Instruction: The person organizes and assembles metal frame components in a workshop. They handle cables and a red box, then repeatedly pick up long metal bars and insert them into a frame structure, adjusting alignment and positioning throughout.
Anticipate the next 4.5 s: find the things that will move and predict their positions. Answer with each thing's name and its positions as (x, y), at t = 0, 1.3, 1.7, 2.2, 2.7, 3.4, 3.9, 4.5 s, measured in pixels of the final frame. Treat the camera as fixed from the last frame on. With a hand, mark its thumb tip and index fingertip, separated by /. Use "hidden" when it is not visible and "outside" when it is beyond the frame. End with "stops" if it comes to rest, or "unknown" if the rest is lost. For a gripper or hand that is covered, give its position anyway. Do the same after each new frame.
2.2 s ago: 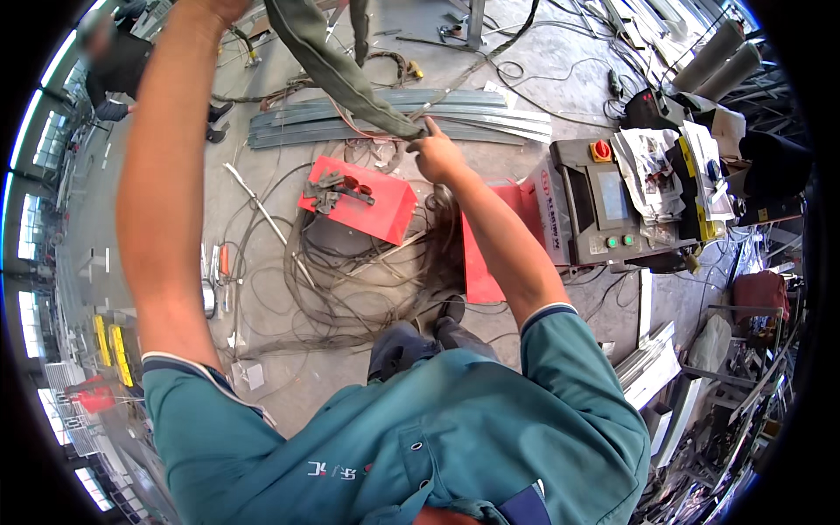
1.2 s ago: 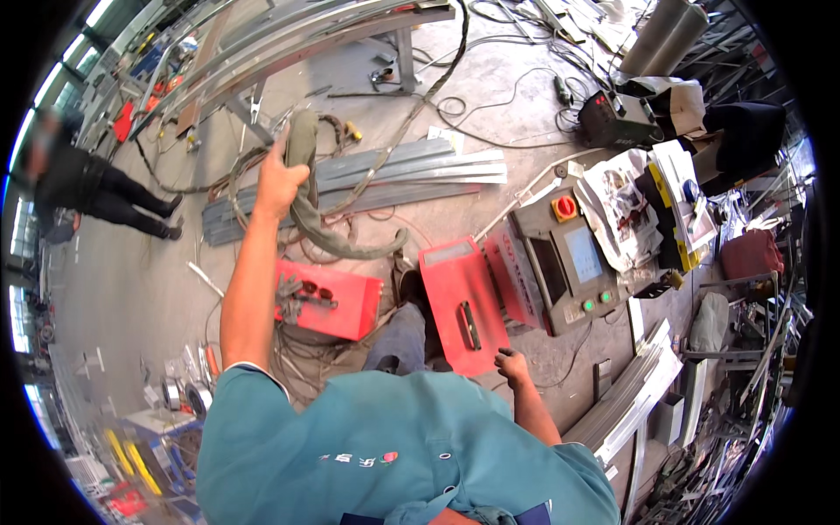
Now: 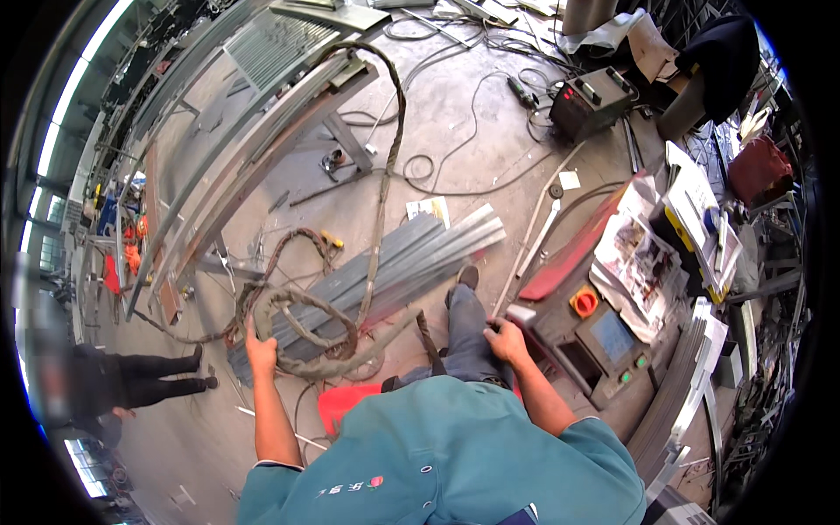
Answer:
olive sleeved welding cable: (262, 322) (352, 209) (384, 165) (408, 167) (396, 179) (360, 184) (349, 72) (349, 72)
left hand: (271, 342)/(250, 316) (384, 179)/(368, 181) (437, 137)/(412, 140) (501, 158)/(492, 168) (476, 175)/(469, 195) (436, 124)/(427, 134) (393, 19)/(380, 21) (367, 17)/(359, 22)
right hand: (487, 332)/(491, 323) (408, 39)/(404, 39) (348, 54)/(342, 56) (348, 59)/(341, 59) (360, 46)/(352, 48) (417, 15)/(415, 17) outside outside

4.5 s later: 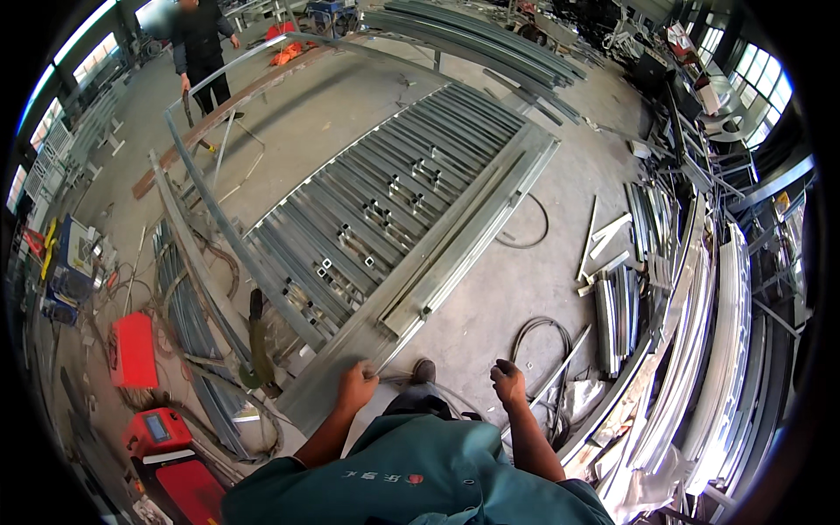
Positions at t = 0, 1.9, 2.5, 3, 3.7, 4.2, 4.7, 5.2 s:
stack of wide aluminium profiles: (440, 269) (451, 255) (454, 243) (451, 246) (459, 248) (451, 263) (444, 264) (446, 275)
left hand: (376, 379)/(369, 364) (397, 349)/(393, 338) (395, 350)/(388, 337) (390, 345)/(383, 333) (393, 358)/(392, 348) (380, 358)/(361, 382) (383, 338)/(372, 345) (378, 352)/(379, 353)
right hand: (494, 369)/(499, 361) (528, 192)/(508, 204) (524, 176)/(504, 180) (523, 181)/(502, 186) (526, 184)/(511, 196) (528, 158)/(546, 154) (522, 159)/(532, 160) (533, 162)/(540, 164)

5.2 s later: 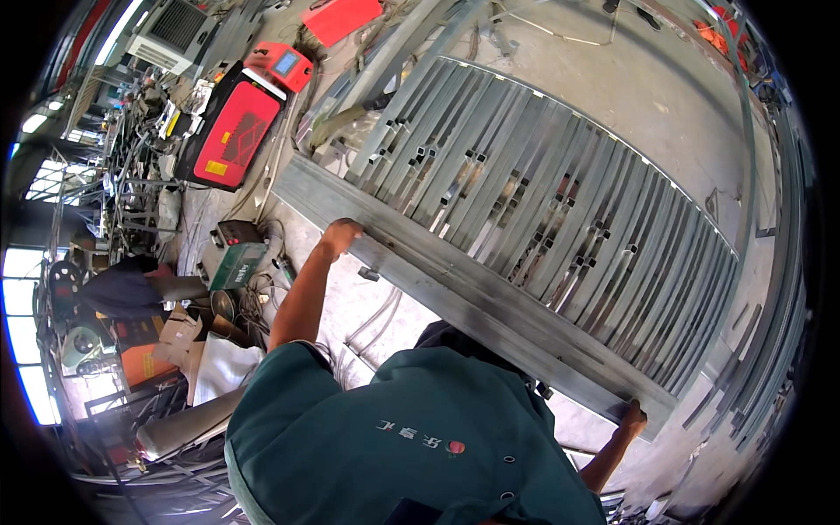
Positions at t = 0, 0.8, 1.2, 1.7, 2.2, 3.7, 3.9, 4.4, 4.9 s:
stack of wide aluminium profiles: (472, 295) (482, 294) (484, 293) (447, 275) (457, 282) (429, 414) (449, 459) outside outside
left hand: (357, 234)/(361, 235) (354, 235)/(359, 232) (344, 210)/(345, 206) (296, 166)/(293, 173) (302, 152)/(301, 165) (405, 33)/(401, 38) (551, 76)/(530, 68) (706, 383)/(696, 365) (675, 486)/(680, 470)
right hand: (631, 401)/(631, 409) (624, 395)/(622, 400) (618, 409)/(611, 425) (531, 376)/(520, 372) (523, 341)/(517, 334) (437, 451)/(458, 421) (436, 471)/(458, 452) outside outside

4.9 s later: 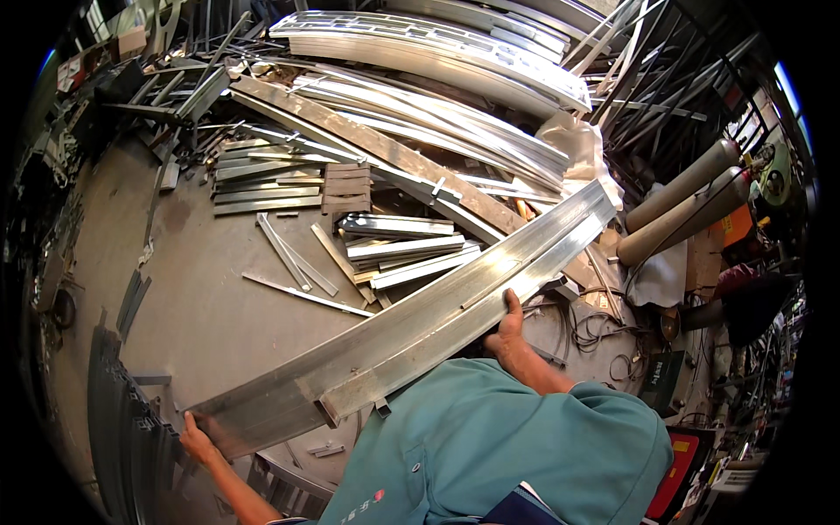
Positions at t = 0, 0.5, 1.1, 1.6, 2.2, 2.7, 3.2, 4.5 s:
stack of wide aluminium profiles: (420, 328) (452, 220) (460, 173) (461, 169) (455, 165) (455, 165) (455, 165) hidden
left hand: (185, 412)/(193, 420) (214, 280)/(209, 300) (330, 188)/(316, 200) (360, 176)/(350, 185) (413, 196)/(404, 197) (425, 413)/(421, 419) (463, 477)/(460, 475) (319, 493)/(340, 498)
right hand: (510, 289)/(485, 287) (503, 264)/(487, 267) (514, 232)/(502, 235) (510, 220)/(507, 229) (486, 240)/(483, 246) (446, 251)/(452, 251) (352, 390)/(351, 390) (318, 501)/(312, 480)

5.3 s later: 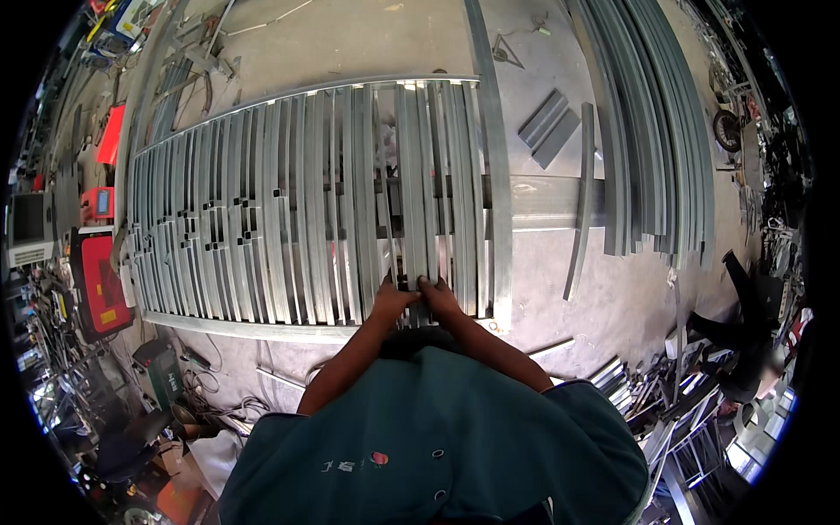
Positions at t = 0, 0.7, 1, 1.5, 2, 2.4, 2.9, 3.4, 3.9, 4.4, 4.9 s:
single grey steel bar: (383, 210) (383, 210) (383, 210) (387, 210) (481, 173) (630, 214) (553, 188) (583, 188) (576, 197) stops
bundle of grey steel bars: (415, 199) (418, 205) (423, 202) (438, 194) (438, 194) (416, 200) (410, 187) (417, 199) (414, 208) (416, 208) (454, 231)
left hand: (419, 297)/(403, 277) (416, 295)/(421, 286) (423, 296)/(406, 285) (387, 311)/(376, 301) (412, 326)/(389, 298) (425, 283)/(393, 264) (415, 283)/(393, 269) (419, 290)/(412, 277) (429, 299)/(413, 295) (417, 302)/(421, 282) (467, 284)/(473, 284)
right hand: (420, 279)/(428, 280) (451, 317)/(491, 277) (449, 317)/(488, 278) (453, 312)/(486, 275) (422, 269)/(418, 238) (576, 267)/(571, 262) (537, 234)/(557, 230) (569, 227)/(590, 224) (461, 288)/(479, 250) (464, 286)/(480, 250) (475, 279)/(482, 249)

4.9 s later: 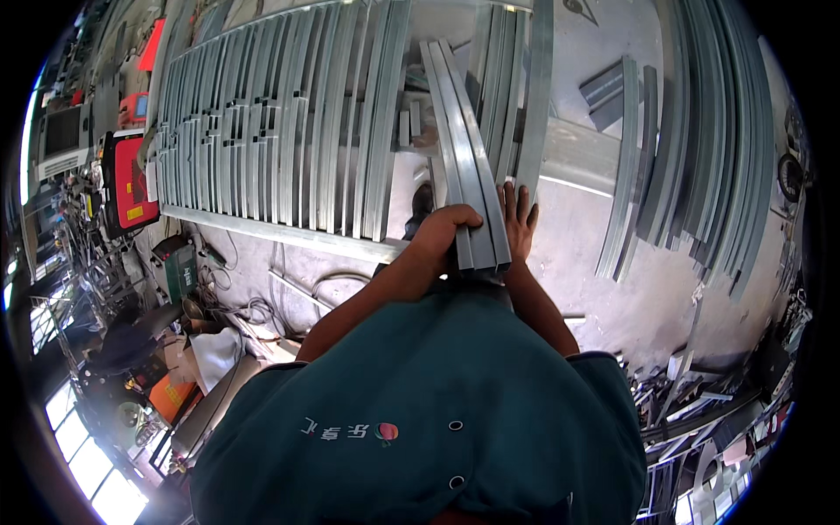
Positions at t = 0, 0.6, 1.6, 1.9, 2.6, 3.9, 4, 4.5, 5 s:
bundle of grey steel bars: (465, 157) (478, 135) (588, 147) stops
single grey steel bar: (484, 128) (484, 128) (455, 119) (448, 139) (630, 164) (619, 160) stops
wide grey steel tube: (382, 118) (382, 118) (382, 118) (382, 118) (382, 118) (390, 103) (393, 104) (403, 103) (406, 117)
left hand: (470, 219)/(480, 222) (448, 294)/(460, 258) (450, 190)/(423, 177) (441, 209)/(432, 194) (469, 231)/(459, 194) (385, 219)/(369, 186) (384, 218)/(371, 187) (394, 228)/(376, 205) (298, 222)/(309, 241)
right hand: (489, 219)/(503, 188) (504, 204)/(509, 183) (560, 194)/(602, 175) (543, 196)/(578, 178) (609, 208)/(630, 185) (376, 244)/(380, 224) (377, 243)/(383, 222) (375, 213)/(372, 217) (378, 203)/(373, 213)

